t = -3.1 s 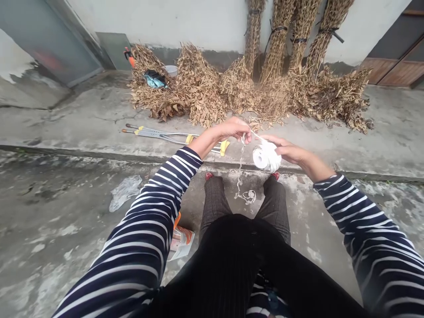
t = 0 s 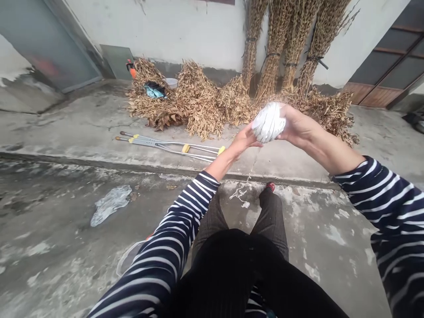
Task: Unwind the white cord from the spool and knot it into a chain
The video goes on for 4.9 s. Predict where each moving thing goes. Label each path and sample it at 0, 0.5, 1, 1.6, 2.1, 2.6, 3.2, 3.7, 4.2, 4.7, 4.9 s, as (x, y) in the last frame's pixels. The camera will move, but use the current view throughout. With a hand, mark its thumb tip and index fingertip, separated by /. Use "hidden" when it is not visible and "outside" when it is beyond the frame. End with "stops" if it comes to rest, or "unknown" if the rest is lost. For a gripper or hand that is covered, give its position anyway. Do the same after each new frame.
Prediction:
spool of white cord: (268, 123) (274, 120) (255, 151) (253, 190) (254, 184) (254, 180) (259, 164) (246, 164) (248, 159) (261, 147) (259, 146)
knotted length of white cord: (250, 175) (246, 179) (239, 189) (232, 183) (239, 199) (242, 198) (243, 196) (241, 194) (240, 193) (234, 200) (235, 198)
left hand: (260, 136)/(260, 127) (255, 161)/(254, 165) (243, 171)/(243, 174) (242, 172)/(238, 171) (248, 180)/(244, 186) (253, 181)/(254, 173) (245, 181)/(247, 184) unknown
right hand: (266, 111)/(264, 110) (272, 116)/(275, 108) (252, 160)/(252, 145) (256, 191)/(246, 179) (260, 185)/(253, 168) (258, 179)/(253, 169) (264, 160)/(262, 154) (250, 158)/(246, 148) (253, 152)/(250, 145) (260, 146)/(266, 138) (262, 143)/(264, 134)

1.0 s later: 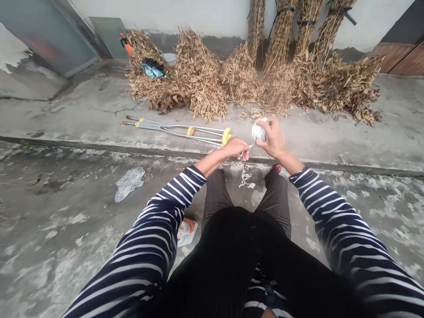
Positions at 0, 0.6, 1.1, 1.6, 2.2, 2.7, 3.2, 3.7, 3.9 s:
spool of white cord: (260, 131) (258, 171) (259, 165) (259, 161) (265, 144) (250, 144) (252, 138) (268, 126) (265, 124)
knotted length of white cord: (244, 170) (237, 164) (244, 180) (247, 179) (248, 176) (246, 175) (245, 174) (239, 181) (240, 179)
left hand: (248, 151)/(247, 155) (247, 152)/(243, 151) (253, 162)/(249, 167) (258, 162)/(260, 154) (250, 162)/(252, 166) unknown
right hand: (257, 140)/(257, 124) (261, 172)/(251, 161) (265, 166)/(258, 149) (263, 160)/(258, 150) (270, 139)/(269, 134) (255, 136)/(251, 127) (258, 130)/(255, 122) (267, 124)/(274, 115) (268, 120)/(271, 110)

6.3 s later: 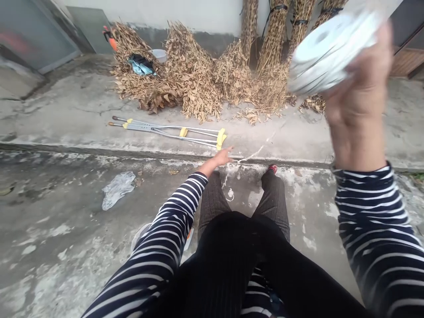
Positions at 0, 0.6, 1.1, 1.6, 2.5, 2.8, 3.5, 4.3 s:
spool of white cord: (333, 53) (272, 111) (272, 127) (265, 149) (256, 167) (271, 157) (264, 160) (268, 146)
knotted length of white cord: (237, 163) (240, 167) (244, 182) (230, 194) hidden hidden (231, 196) (236, 188)
left hand: (233, 161)/(234, 150) (265, 132)/(262, 138) (254, 151)/(255, 143) (258, 146)/(260, 144) unknown
right hand: (322, 71)/(337, 25) (280, 98)/(277, 93) (277, 122)/(273, 112) (272, 145)/(267, 132) (263, 165)/(256, 150) (279, 154)/(273, 140) (272, 158)/(264, 144) (267, 146)/(271, 133)

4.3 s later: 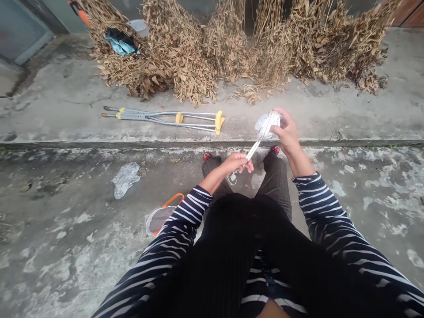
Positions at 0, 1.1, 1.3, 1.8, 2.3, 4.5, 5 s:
spool of white cord: (268, 125) (254, 172) (259, 162) (270, 135) (263, 128) (295, 87) (289, 95)
knotted length of white cord: (236, 172) (232, 153) (233, 163) (228, 166) (248, 166) (236, 162) (238, 163)
left hand: (250, 163)/(249, 165) (242, 131)/(240, 136) (234, 128)/(233, 133) (231, 152)/(230, 153) (257, 134)/(255, 140) (241, 145)/(242, 149) (237, 167)/(244, 159)
right hand: (266, 125)/(271, 110) (262, 172)/(245, 147) (266, 161)/(253, 144) (276, 133)/(266, 117) (268, 123)/(258, 109) (303, 82)/(299, 74) (288, 98)/(298, 73)

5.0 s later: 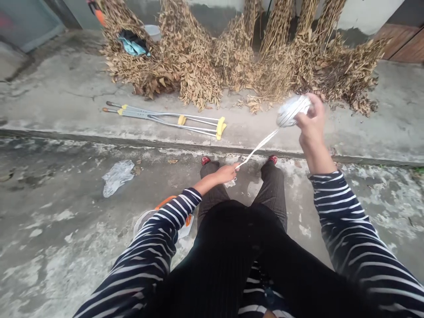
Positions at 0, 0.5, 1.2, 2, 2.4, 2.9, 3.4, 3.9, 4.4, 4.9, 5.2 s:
spool of white cord: (293, 110) (270, 120) (254, 156) (258, 168) (261, 162) (260, 174) (263, 170) (263, 170) (263, 173) (269, 174) (267, 182)
knotted length of white cord: (237, 170) (236, 172) (233, 176) (235, 169) (235, 171) (229, 165) (241, 185) (242, 171) (235, 170) (231, 171) (231, 166)
right hand: (292, 113)/(302, 91) (274, 120)/(276, 100) (253, 160)/(253, 144) (264, 169)/(258, 148) (267, 165)/(259, 138) (264, 173)/(256, 158) (267, 167)/(261, 158) (266, 169)/(257, 159) (265, 170)/(257, 161) (271, 171)/(262, 162) (270, 179)/(255, 169)

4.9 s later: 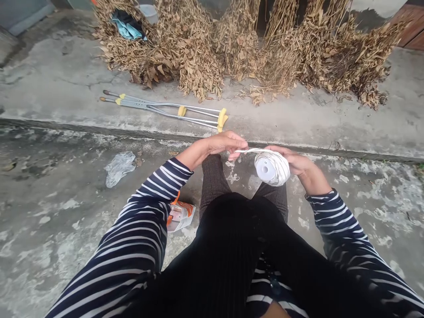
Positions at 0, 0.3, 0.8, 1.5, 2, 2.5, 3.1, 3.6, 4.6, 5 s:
spool of white cord: (272, 168) (270, 176) (271, 165) (265, 137) (265, 139) (265, 140) (285, 124) (276, 125) (269, 141) (269, 143)
knotted length of white cord: (233, 164) (233, 159) (235, 165) (236, 171) (234, 174) (238, 175) (235, 165) (243, 169) (242, 178) (241, 176)
left hand: (248, 149)/(245, 154) (250, 150)/(245, 153) (250, 148)/(250, 150) (251, 157)/(244, 163) (254, 159)/(249, 168) (247, 164)/(240, 169) (240, 154)/(241, 152) (264, 142)/(264, 149) (262, 156)/(260, 159) (253, 160)/(253, 164)
right hand: (274, 165)/(265, 155) (273, 173)/(258, 163) (272, 163)/(262, 150) (270, 138)/(271, 124) unknown

